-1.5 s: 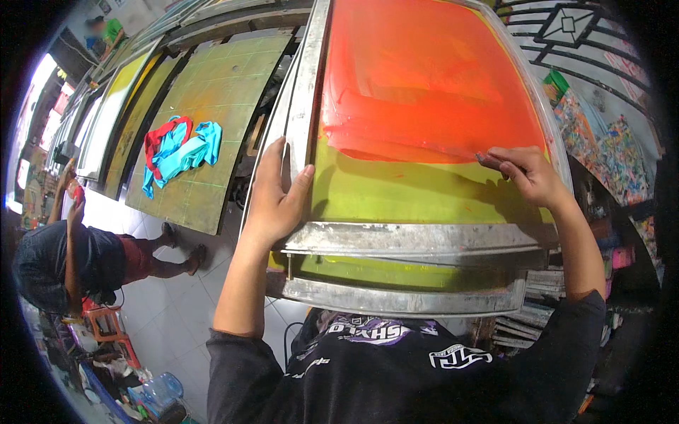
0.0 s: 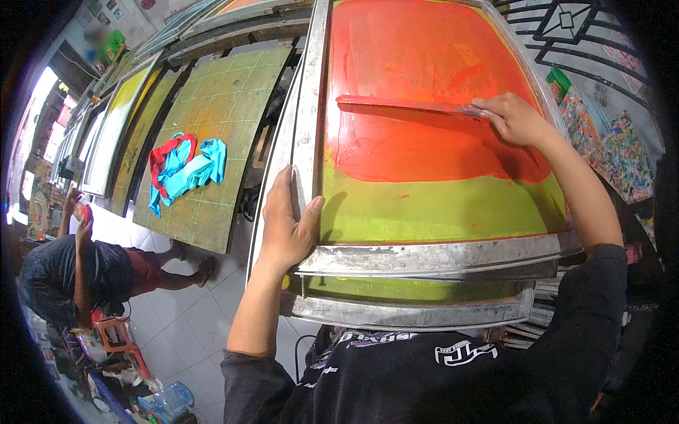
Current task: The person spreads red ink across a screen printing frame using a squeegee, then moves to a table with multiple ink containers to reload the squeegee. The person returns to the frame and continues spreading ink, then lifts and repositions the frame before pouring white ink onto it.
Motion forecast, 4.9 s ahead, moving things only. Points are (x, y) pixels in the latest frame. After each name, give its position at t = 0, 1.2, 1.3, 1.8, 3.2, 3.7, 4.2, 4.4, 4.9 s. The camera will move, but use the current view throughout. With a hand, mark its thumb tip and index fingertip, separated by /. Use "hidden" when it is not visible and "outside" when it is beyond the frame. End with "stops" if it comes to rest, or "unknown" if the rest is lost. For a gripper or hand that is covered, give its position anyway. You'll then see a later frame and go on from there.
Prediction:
long ink spatula with dark handle: (424, 106) (478, 84) (488, 86) (533, 144) (587, 150) (524, 36) (503, 8) (498, 2) (488, 5)
left hand: (318, 201)/(287, 169) (312, 201)/(283, 169) (316, 197)/(287, 165) (316, 186)/(288, 157) (440, 208)/(387, 194) (425, 234)/(381, 224) (448, 259)/(404, 279) (447, 260)/(408, 288) (443, 275)/(409, 299)
right hand: (487, 115)/(476, 102) (529, 134)/(510, 136) (535, 134)/(516, 134) (547, 147)/(533, 143) (594, 160)/(585, 148) (551, 56)/(544, 48) (528, 9)/(524, 3) (523, 0)/outside (514, 2)/outside

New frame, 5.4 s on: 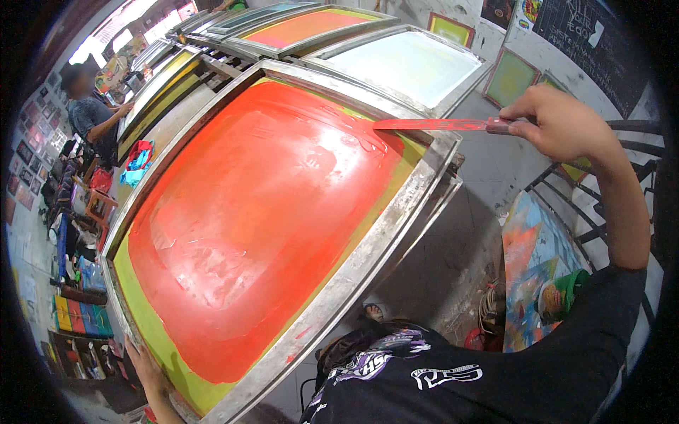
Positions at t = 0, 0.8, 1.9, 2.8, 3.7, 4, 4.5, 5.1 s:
long ink spatula with dark handle: (451, 125) (362, 91) (337, 63) (295, 64) (419, 116) (370, 104) (305, 91) (255, 82)
right hand: (517, 127)/(514, 117) (402, 82)/(420, 78) (372, 54)/(390, 49) (324, 57)/(342, 55) (493, 108)/(481, 90) (430, 89)/(429, 76) (335, 81)/(359, 64) (301, 80)/(307, 70)

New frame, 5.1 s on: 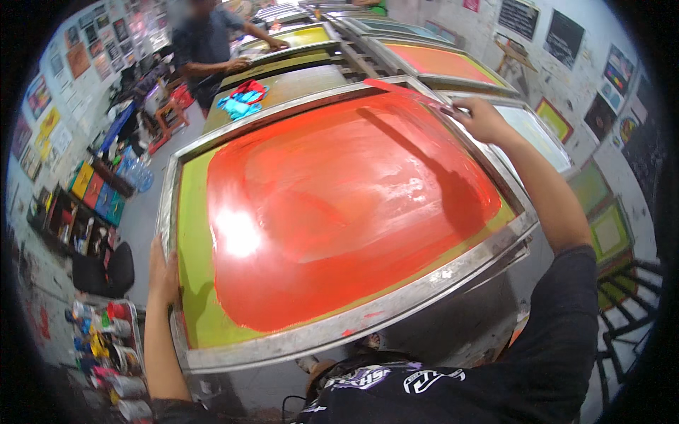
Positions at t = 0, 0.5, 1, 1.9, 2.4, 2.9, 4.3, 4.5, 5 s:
long ink spatula with dark handle: (412, 94) (215, 173) (88, 300) (109, 299) (119, 304) (125, 294) (121, 313) (125, 310) (129, 296)
left hand: (174, 251)/(159, 234) (111, 298)/(112, 273) (133, 423)/(142, 410) outside/(149, 423) (129, 351)/(141, 349) (126, 327)/(139, 317) (132, 320)/(133, 309) stops
right hand: (450, 116)/(453, 109) (318, 191)/(293, 161) (96, 284)/(93, 270) (125, 297)/(123, 289) (130, 310)/(136, 316) (139, 297)/(141, 298) (131, 301)/(130, 299) (134, 297)/(133, 294) (133, 278)/(134, 276)

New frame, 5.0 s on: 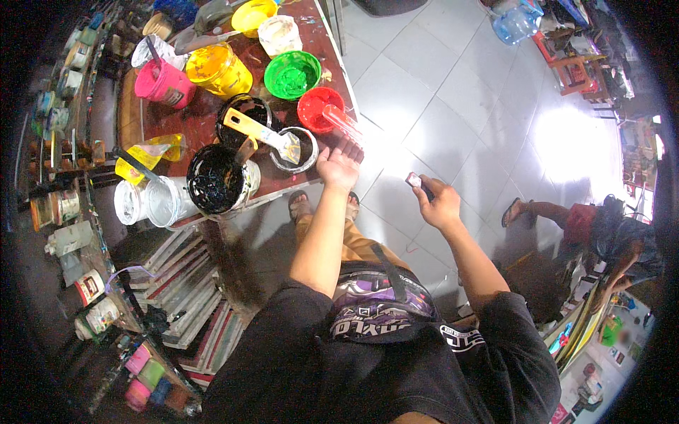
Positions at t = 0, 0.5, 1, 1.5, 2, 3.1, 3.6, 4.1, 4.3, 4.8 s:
long ink spatula with dark handle: (377, 151) (411, 168) (345, 104) (334, 116) (377, 149) (369, 121) (378, 141) (390, 153) (392, 156) (441, 141)
left hand: (325, 146)/(347, 136) (327, 145)/(349, 133) (325, 145)/(349, 133) (327, 145)/(349, 134) (326, 147)/(347, 136) (327, 145)/(351, 132) (328, 145)/(347, 134) (326, 145)/(347, 135) (326, 145)/(348, 135) (334, 137)/(387, 139)
right hand: (417, 190)/(421, 178) (448, 208)/(453, 195) (383, 150)/(375, 153) (374, 148)/(369, 147) (415, 181)/(420, 190) (410, 167)/(413, 152) (418, 185)/(420, 169) (435, 197)/(436, 178) (438, 202)/(439, 183) (462, 199)/(446, 198)

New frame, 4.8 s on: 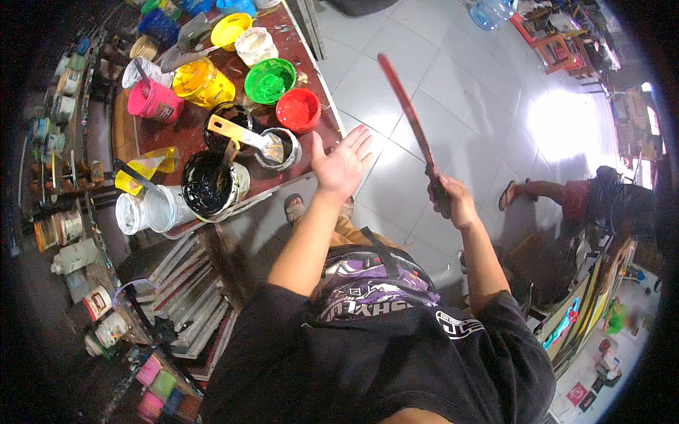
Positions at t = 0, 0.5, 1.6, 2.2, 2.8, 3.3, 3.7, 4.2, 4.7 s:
long ink spatula with dark handle: (414, 125) (415, 89) (382, 39) (343, 45) (344, 44) (354, 44) (390, 38) (337, 54) (346, 50)
left hand: (311, 133)/(363, 130) (279, 129)/(400, 117) (257, 144)/(408, 113) (257, 161)/(426, 116) (271, 161)/(426, 114) (275, 164)/(408, 118) (268, 165)/(405, 120) (278, 169)/(396, 123) (273, 159)/(410, 123)
right hand: (441, 178)/(427, 179) (453, 160)/(408, 167) (427, 155)/(444, 121) (416, 159)/(444, 134) (419, 157)/(448, 132) (418, 150)/(446, 128) (427, 144)/(455, 123) (409, 152)/(433, 130) (403, 160)/(430, 139)

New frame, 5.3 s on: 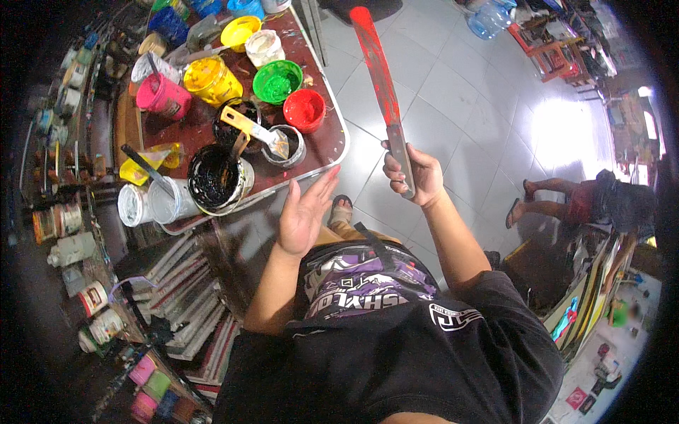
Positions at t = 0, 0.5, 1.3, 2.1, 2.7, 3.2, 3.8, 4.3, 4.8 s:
long ink spatula with dark handle: (385, 95) (332, 83) (325, 115) (361, 142) (448, 173) outside outside outside outside
left hand: (285, 181)/(336, 168) (270, 200)/(303, 191) unknown
right hand: (413, 142)/(384, 145) (357, 119)/(338, 131) (357, 151)/(360, 139) (402, 181)/(405, 169) (465, 229)/(471, 220) outside outside outside outside

